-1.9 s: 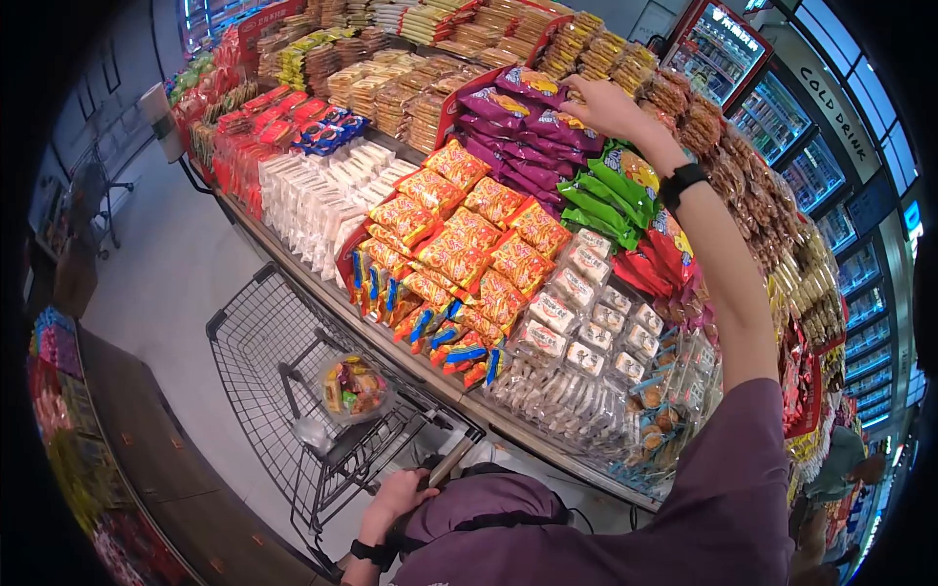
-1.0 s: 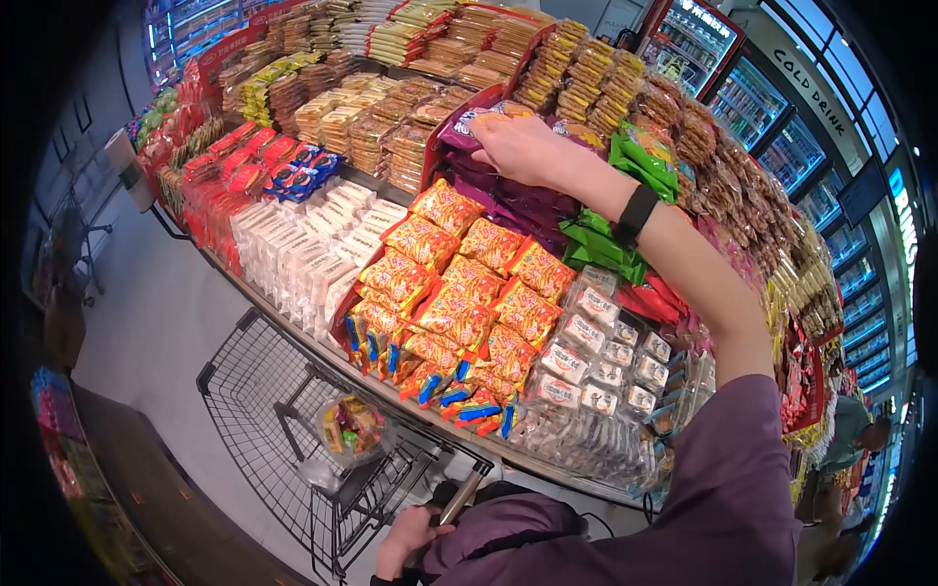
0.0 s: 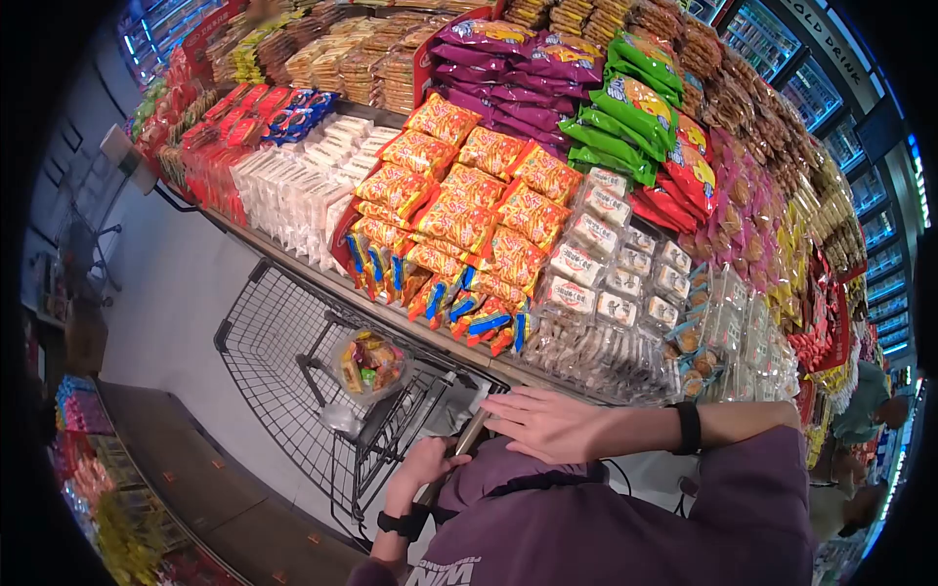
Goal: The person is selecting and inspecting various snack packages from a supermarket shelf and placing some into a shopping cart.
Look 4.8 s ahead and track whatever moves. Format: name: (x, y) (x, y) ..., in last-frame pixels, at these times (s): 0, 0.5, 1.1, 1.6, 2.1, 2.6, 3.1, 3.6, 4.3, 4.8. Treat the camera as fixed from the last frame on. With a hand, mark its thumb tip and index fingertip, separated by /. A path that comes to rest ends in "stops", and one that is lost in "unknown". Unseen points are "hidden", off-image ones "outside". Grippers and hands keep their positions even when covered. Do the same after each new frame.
black wire shopping cart: (330, 381) (424, 423) (431, 377) (324, 322) (304, 302) (280, 293) (261, 310) (322, 270) stops
clear pack of brown snacks with yellow label: hidden hidden hidden hidden (365, 346) (354, 336) (336, 338) (360, 357) (469, 292) (472, 293)
left hand: (474, 460)/(460, 445) (465, 455)/(449, 448) (403, 426)/(411, 418) (354, 364)/(352, 372) (366, 357)/(359, 354) (356, 351)/(353, 352) (327, 339)/(325, 343) (319, 342)/(322, 352) (452, 327)/(463, 310) (473, 308)/(468, 268)
right hand: (514, 450)/(492, 424) (473, 424)/(462, 418) (470, 421)/(466, 418) (468, 420)/(458, 414) (456, 416)/(445, 405) (435, 404)/(428, 398) (420, 399)/(408, 392) (392, 395)/(382, 378) (494, 271)/(488, 284) (499, 305)/(505, 266)

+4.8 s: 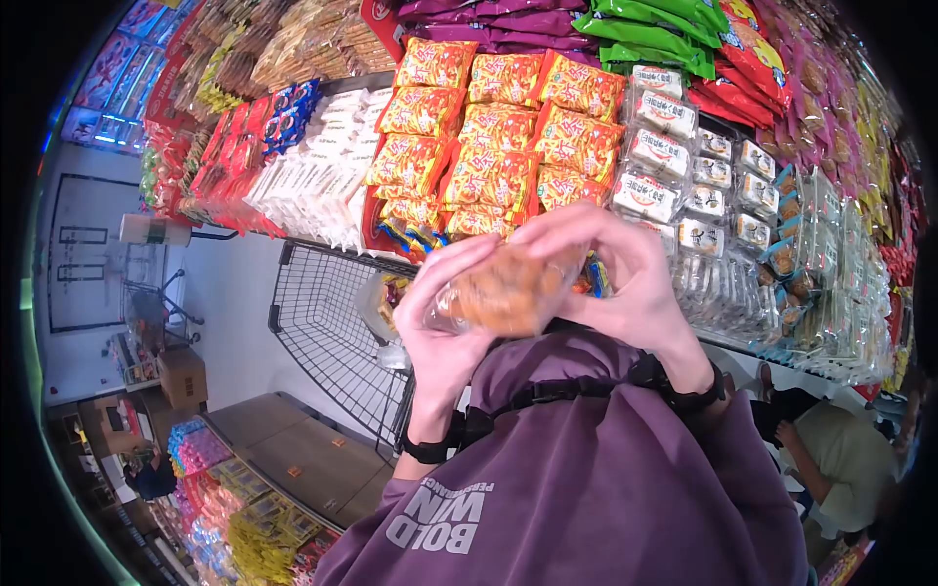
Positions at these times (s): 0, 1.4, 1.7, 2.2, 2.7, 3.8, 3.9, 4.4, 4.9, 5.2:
clear pack of brown snacks with yellow label: (506, 290) (541, 251) (555, 253) (590, 185) (614, 212) (816, 35) hidden hidden hidden hidden
left hand: (515, 300)/(495, 254) (536, 270)/(515, 222) (547, 273)/(527, 231) (571, 217)/(558, 203) (599, 260)/(593, 249) (565, 261)/(577, 243) (552, 249)/(564, 240) (508, 224)/(513, 203) (513, 199)/(519, 188) (514, 197)/(518, 182)
right hand: (542, 300)/(535, 255) (569, 264)/(563, 222) (580, 267)/(577, 225) (618, 264)/(651, 171) (625, 281)/(653, 176) unknown

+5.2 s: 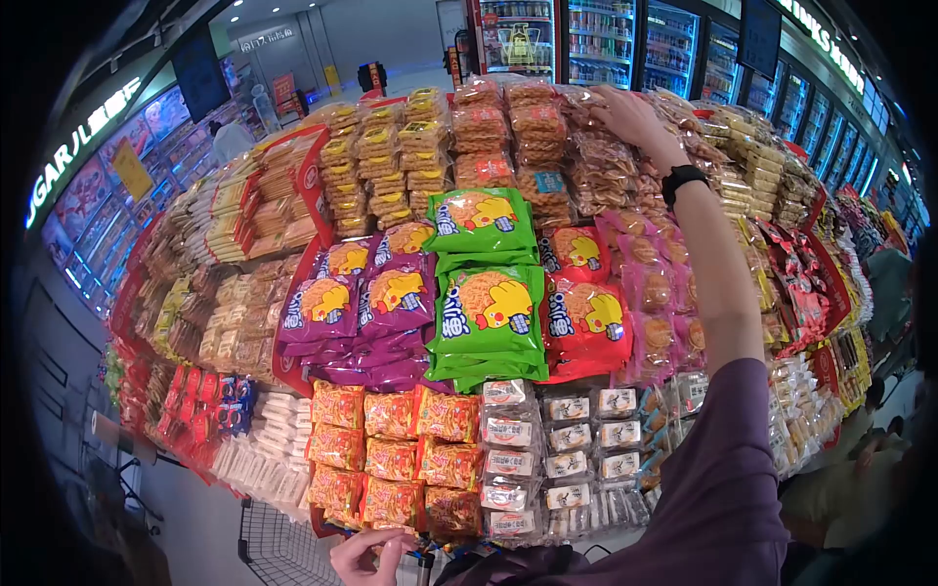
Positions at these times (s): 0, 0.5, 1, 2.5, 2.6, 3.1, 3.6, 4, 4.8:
black wire shopping cart: (290, 546) (290, 546) (283, 573) (249, 560) (246, 554) (228, 539) (219, 524) (213, 520) (209, 538)
left hand: (398, 540)/(399, 530) (337, 547)/(355, 548) outside outside outside (271, 540)/(275, 539) (296, 525)/(297, 529) (294, 524)/(295, 530) (256, 534)/(258, 541)
right hand: (598, 105)/(597, 87) (569, 94)/(577, 75) (415, 259)/(391, 186) (315, 577)/(327, 573) (309, 575)/(325, 568) (291, 554)/(304, 552) (279, 540)/(285, 540) (272, 540)/(276, 541) (264, 543)/(272, 541)

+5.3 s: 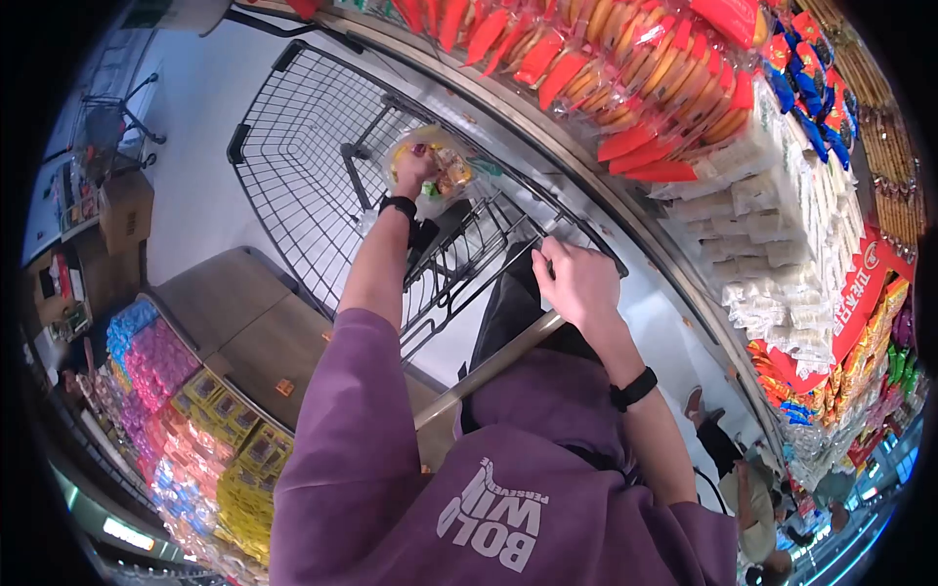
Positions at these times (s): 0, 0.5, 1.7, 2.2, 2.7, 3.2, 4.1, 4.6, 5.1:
black wire shopping cart: (374, 188) (378, 169) (400, 448) (400, 448) (400, 448) (400, 448) (360, 211) (374, 172) (379, 161)
small yellow and silver snack packet: hidden (412, 142) (707, 337) (728, 373) (719, 373) (682, 325) (441, 180) (447, 166) (447, 166)
left hand: (434, 152)/(426, 149) (428, 135)/(431, 134) (623, 371)/(629, 352) (675, 401)/(709, 319) (669, 396)/(672, 365) (671, 366)/(661, 340) (421, 177)/(429, 187) (428, 166)/(422, 166) (425, 159)/(411, 154)
right hand: (541, 256)/(552, 260) (540, 251)/(554, 255) (732, 360)/(718, 327) (729, 407)/(756, 405) (722, 416)/(748, 392) (714, 349)/(705, 310) (512, 264)/(522, 257) (516, 257)/(526, 255) (518, 255)/(529, 257)

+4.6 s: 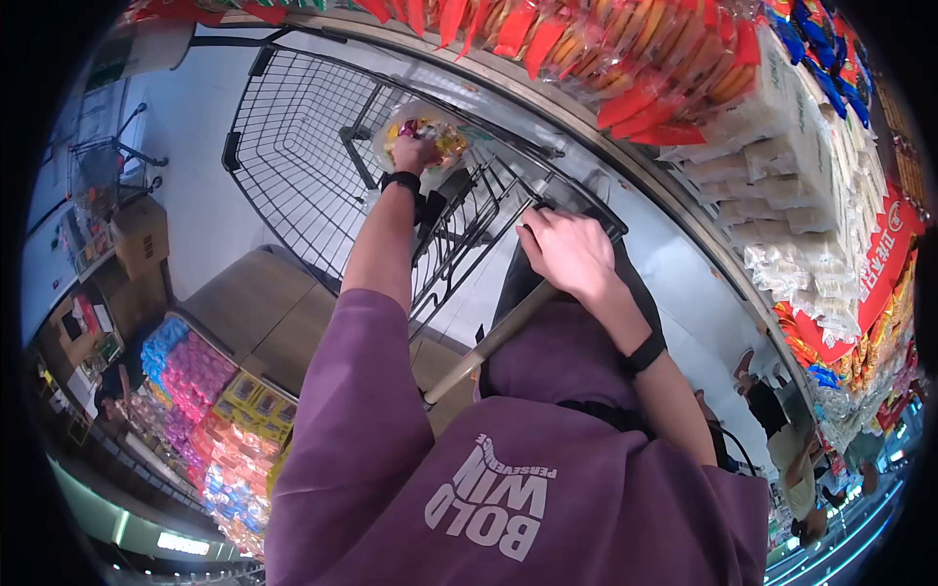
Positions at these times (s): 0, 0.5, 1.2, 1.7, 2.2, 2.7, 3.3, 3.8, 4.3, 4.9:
black wire shopping cart: (366, 168) (370, 154) (365, 157) (348, 254) outside stops
purple noodle snack bag: (412, 129) (411, 130) (411, 135) (422, 150) (496, 335) (728, 499) outside outside outside (767, 574)
left hand: (431, 143)/(426, 143) (428, 136)/(413, 133) (405, 133)/(408, 124) (417, 139)/(424, 135) (524, 319)/(530, 314) (606, 412)/(597, 308) (687, 442)/(723, 445) (666, 445)/(681, 409) (694, 450)/(726, 474) (702, 445)/(721, 363)
right hand: (526, 231)/(537, 227) (528, 229)/(540, 230) (531, 229)/(540, 230) (527, 236)/(537, 230) (544, 251)/(505, 234) (705, 366)/(727, 276) (721, 447)/(773, 449) (708, 463)/(796, 424) (687, 481)/(775, 405) (749, 420)/(784, 352)

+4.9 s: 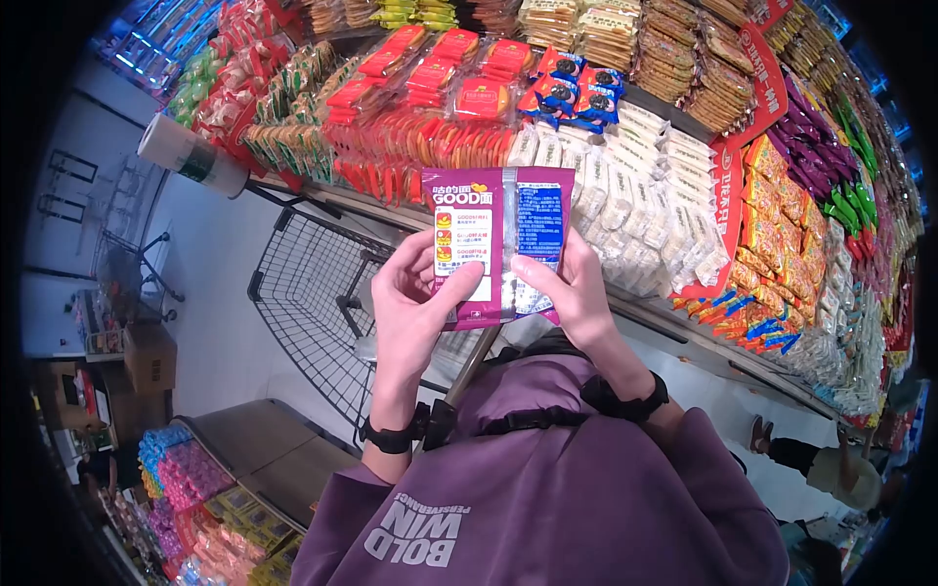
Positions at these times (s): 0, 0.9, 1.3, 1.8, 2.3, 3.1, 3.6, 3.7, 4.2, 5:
purple noodle snack bag: (497, 246) (494, 254) (495, 255) (494, 252) (495, 251) (493, 252) (493, 253) (496, 250) (453, 222) (464, 239)
left hand: (476, 269)/(460, 231) (455, 273)/(449, 231) (450, 292)/(450, 232) (448, 288)/(449, 234) (448, 289)/(448, 236) (445, 291)/(445, 235) (444, 291)/(446, 237) (448, 286)/(445, 236) (501, 306)/(469, 240) (444, 259)/(439, 230)
right hand: (515, 263)/(518, 229) (516, 258)/(515, 226) (517, 260)/(516, 228) (511, 261)/(516, 228) (510, 264)/(518, 230) (506, 266)/(513, 232) (505, 268)/(514, 230) (507, 267)/(518, 227) (481, 295)/(481, 232) (503, 268)/(522, 210)

